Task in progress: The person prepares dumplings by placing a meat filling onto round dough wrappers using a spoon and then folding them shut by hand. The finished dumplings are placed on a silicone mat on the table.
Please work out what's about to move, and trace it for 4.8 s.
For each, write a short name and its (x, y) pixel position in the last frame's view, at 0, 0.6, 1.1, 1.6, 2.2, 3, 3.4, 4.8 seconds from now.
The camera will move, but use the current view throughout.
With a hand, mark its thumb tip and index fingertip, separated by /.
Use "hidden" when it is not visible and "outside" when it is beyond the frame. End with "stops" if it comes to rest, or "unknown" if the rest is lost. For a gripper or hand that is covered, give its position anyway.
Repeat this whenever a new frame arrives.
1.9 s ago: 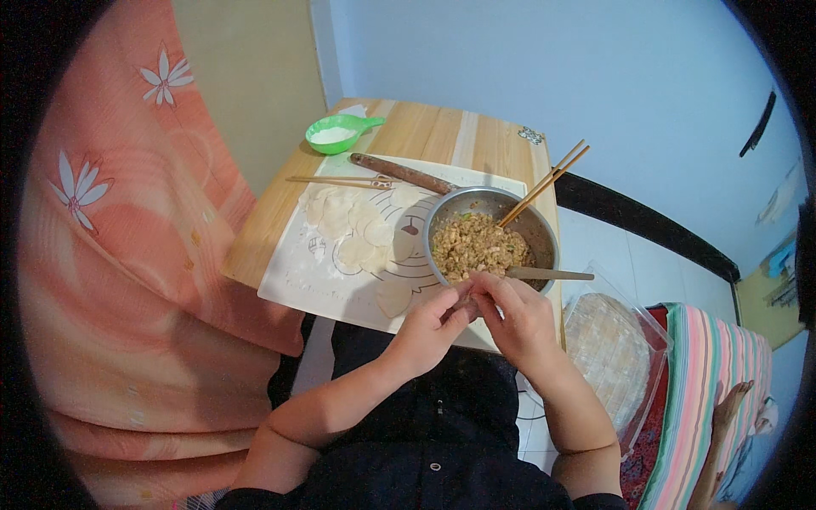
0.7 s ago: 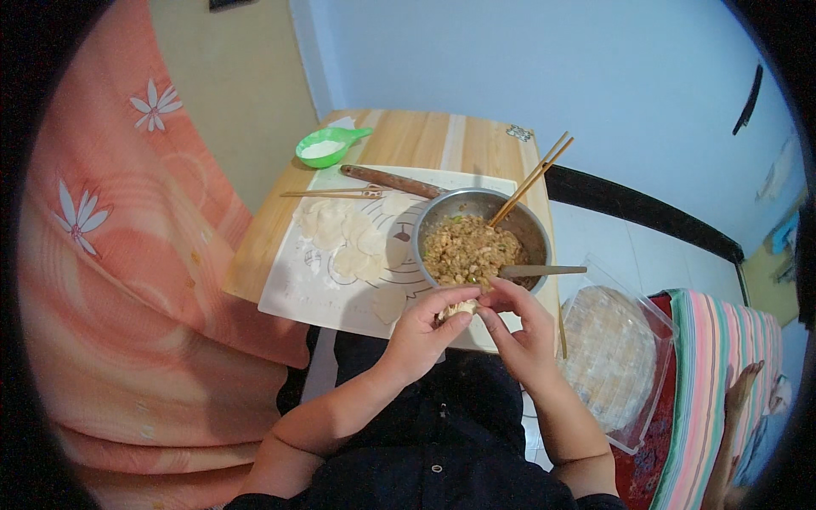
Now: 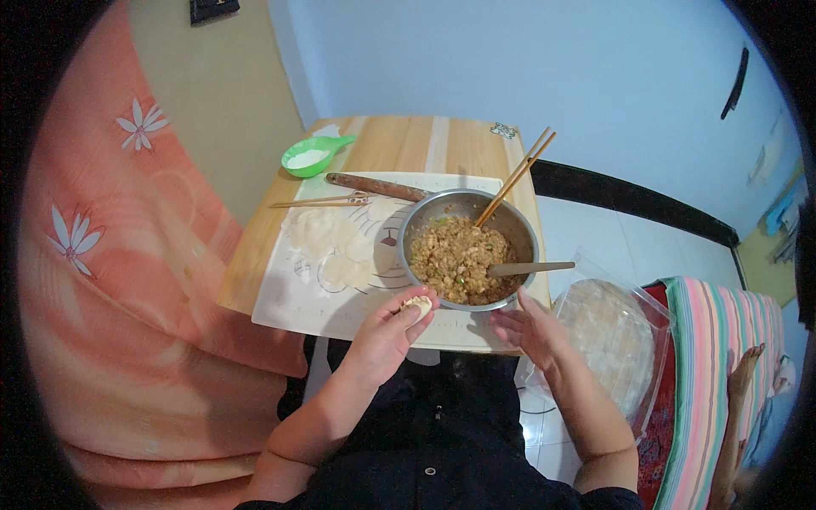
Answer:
pleated dumpling: (418, 305) (392, 334) (427, 325) (433, 321) (429, 315) (499, 342) (514, 346) (458, 316)
steel bowl of meat filling: (468, 250) (477, 237) (473, 230) stops
left hand: (415, 308)/(426, 292) (387, 330)/(398, 314) (425, 327)/(428, 305) (300, 205)/(293, 186) (314, 179)/(310, 173) (439, 304)/(446, 283) (483, 338)/(493, 302) (434, 325)/(442, 303)
right hand: (520, 287)/(505, 297) (512, 265)/(498, 269) (462, 307)/(426, 311) (458, 291)/(429, 299) (440, 293)/(423, 298) (522, 324)/(503, 318) (538, 328)/(520, 320) (486, 325)/(488, 304)

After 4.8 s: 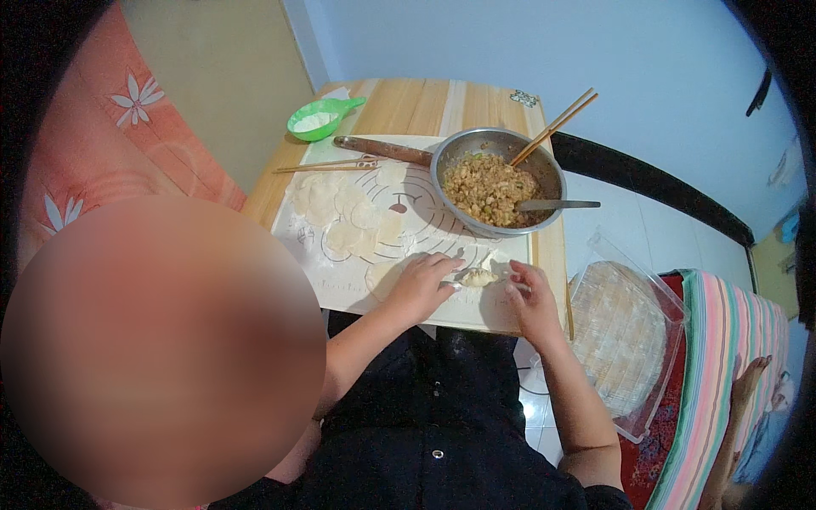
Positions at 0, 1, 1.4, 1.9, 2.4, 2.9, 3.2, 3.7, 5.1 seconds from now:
pleated dumpling: (477, 277) (473, 274) (477, 274) (480, 275) (480, 275) (478, 277) (478, 278) (466, 267) (590, 260)
left hand: (451, 285)/(461, 261) (462, 278)/(464, 267) (463, 276)/(469, 266) (468, 276)/(471, 267) (465, 275)/(473, 265) (456, 277)/(465, 266) (458, 278)/(466, 267) (444, 270)/(453, 250) (435, 276)/(445, 254)
right hand: (506, 288)/(509, 265) (483, 276)/(481, 269) (499, 266)/(495, 258) (493, 275)/(488, 269) (501, 278)/(497, 269) (499, 277)/(495, 267) (495, 278)/(491, 272) (479, 293)/(474, 262) (593, 268)/(594, 251)

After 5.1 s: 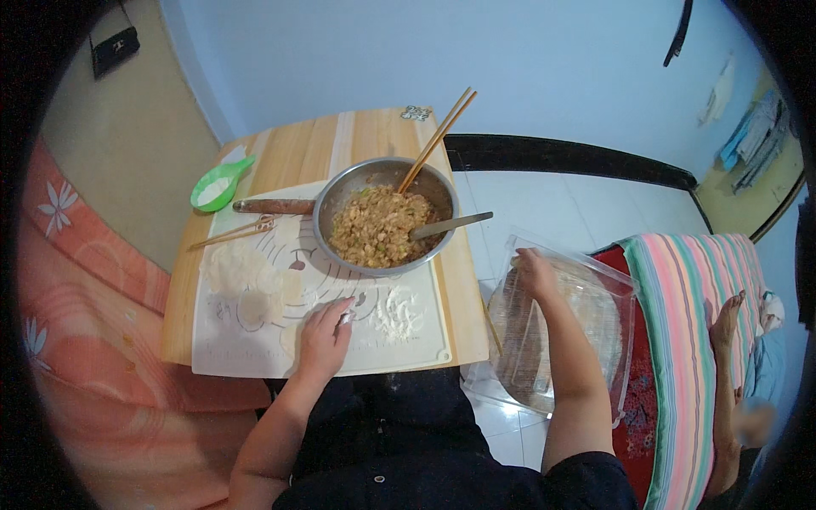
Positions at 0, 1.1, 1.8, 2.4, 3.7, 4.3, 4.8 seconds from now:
flat metal filling spoon: (450, 224) (450, 224) (450, 224) (450, 224) (450, 224) (433, 228) (426, 245)
round dough wrapper: (287, 229) (292, 224) (295, 227) (380, 322) (360, 317) (313, 298) (310, 296)
left hand: (346, 325)/(351, 301) (296, 229)/(287, 220) (303, 240)/(297, 227) (373, 342)/(387, 309) (343, 301)/(361, 293) (300, 290)/(314, 285) (298, 289)/(313, 284)
right hand: (521, 268)/(518, 251) (465, 335)/(460, 315) (404, 331)/(397, 319) (413, 292)/(384, 296) (387, 318)/(396, 287) (441, 225)/(445, 225) (439, 245)/(445, 245)

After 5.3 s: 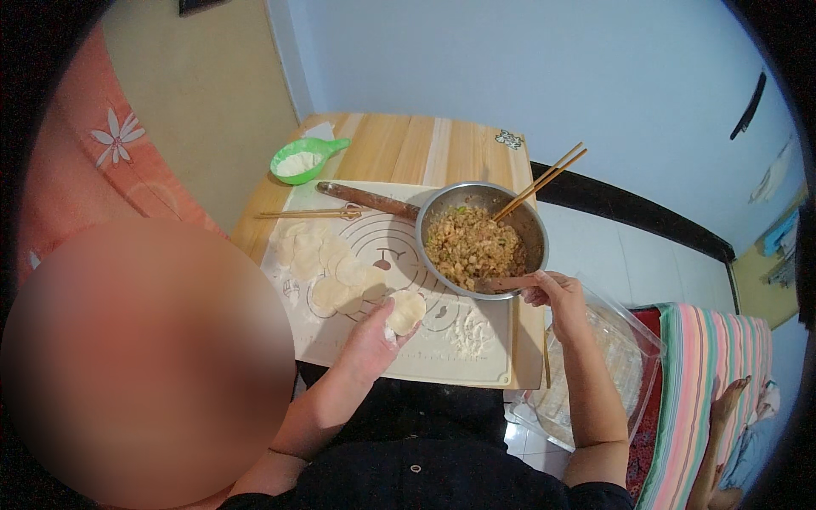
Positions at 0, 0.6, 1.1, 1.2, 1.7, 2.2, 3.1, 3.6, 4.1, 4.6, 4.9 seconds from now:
flat metal filling spoon: (514, 282) (517, 270) (479, 305) (480, 308) (485, 307) (501, 326) (537, 276) (527, 276) stops
round dough wrapper: (404, 312) (431, 306) (447, 282) (445, 285) (443, 293) (450, 318) (438, 324) (453, 329) (449, 336) (444, 337) (436, 338)
left hand: (387, 299)/(402, 294) (409, 289)/(433, 287) (421, 259)/(450, 259) (417, 260)/(446, 259) (414, 265)/(449, 270) (430, 281)/(465, 301) (417, 293)/(451, 303) (432, 299)/(465, 307) (433, 322)/(461, 314) (424, 332)/(449, 320) (446, 356)/(446, 314)
right hand: (539, 272)/(526, 283) (558, 270)/(544, 275) (507, 344)/(505, 331) (509, 347)/(506, 335) (526, 344)/(523, 336) (545, 330)/(538, 324) (559, 282)/(554, 275) (474, 358)/(463, 346) (459, 355)/(464, 349) (461, 338)/(464, 332) (459, 338)/(461, 330)

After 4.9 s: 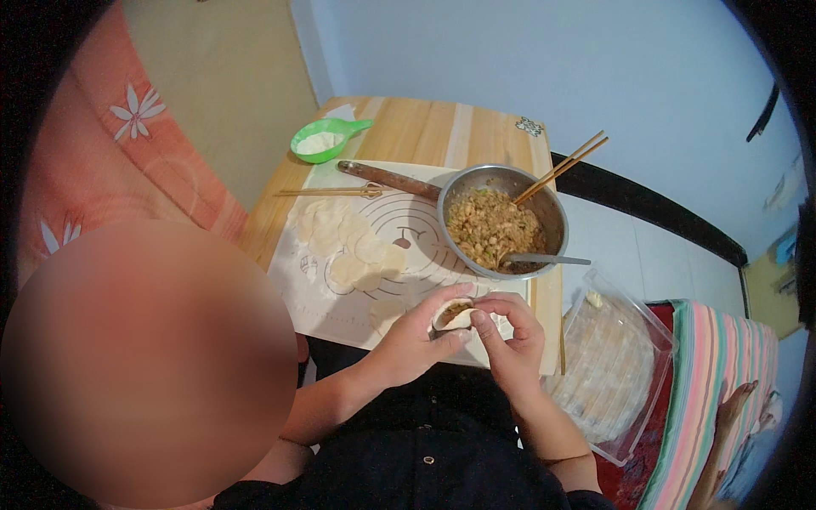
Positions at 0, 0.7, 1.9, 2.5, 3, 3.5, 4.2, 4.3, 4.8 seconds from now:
round dough wrapper: (455, 315) (447, 309) (459, 329) (466, 333) (474, 327) (478, 329) (476, 310) stops
left hand: (465, 334)/(466, 292) (457, 324)/(452, 271) (462, 345)/(473, 309) (472, 349)/(475, 328) (474, 345)/(476, 324) (473, 345)/(481, 324) (482, 335)/(488, 293) (481, 336)/(487, 294) (473, 339)/(486, 302)
right hand: (479, 316)/(481, 307) (470, 323)/(476, 316) (483, 332)/(485, 320) (489, 337)/(490, 324) (496, 336)/(503, 319) (498, 337)/(500, 327) (495, 330)/(506, 312) (492, 327)/(504, 308) (491, 329)/(495, 317)

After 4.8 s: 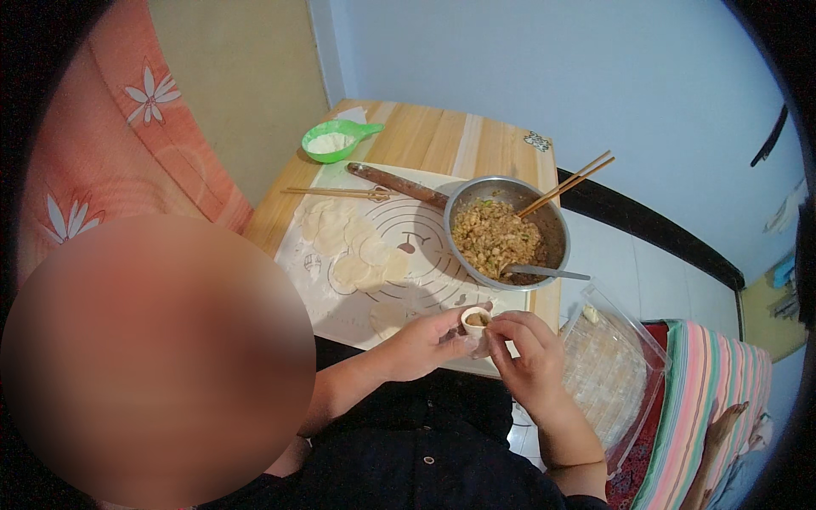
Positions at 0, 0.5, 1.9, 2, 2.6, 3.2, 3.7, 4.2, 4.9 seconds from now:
round dough wrapper: (476, 323) (476, 323) (477, 330) (477, 330) (475, 337) (478, 337) (475, 335) (429, 308) (458, 325)
left hand: (473, 346)/(487, 310) (474, 343)/(488, 317) (473, 341)/(486, 324) (473, 342)/(487, 324) (473, 340)/(486, 329) (475, 338)/(486, 328) (471, 330)/(483, 326) (424, 299)/(440, 294) (455, 321)/(464, 316)
right hand: (491, 336)/(496, 324) (485, 341)/(485, 317) (494, 340)/(485, 316) (494, 338)/(483, 318) (488, 332)/(487, 317) (486, 329)/(485, 300) (480, 317)/(477, 289) (490, 329)/(485, 307) (461, 308)/(462, 301)

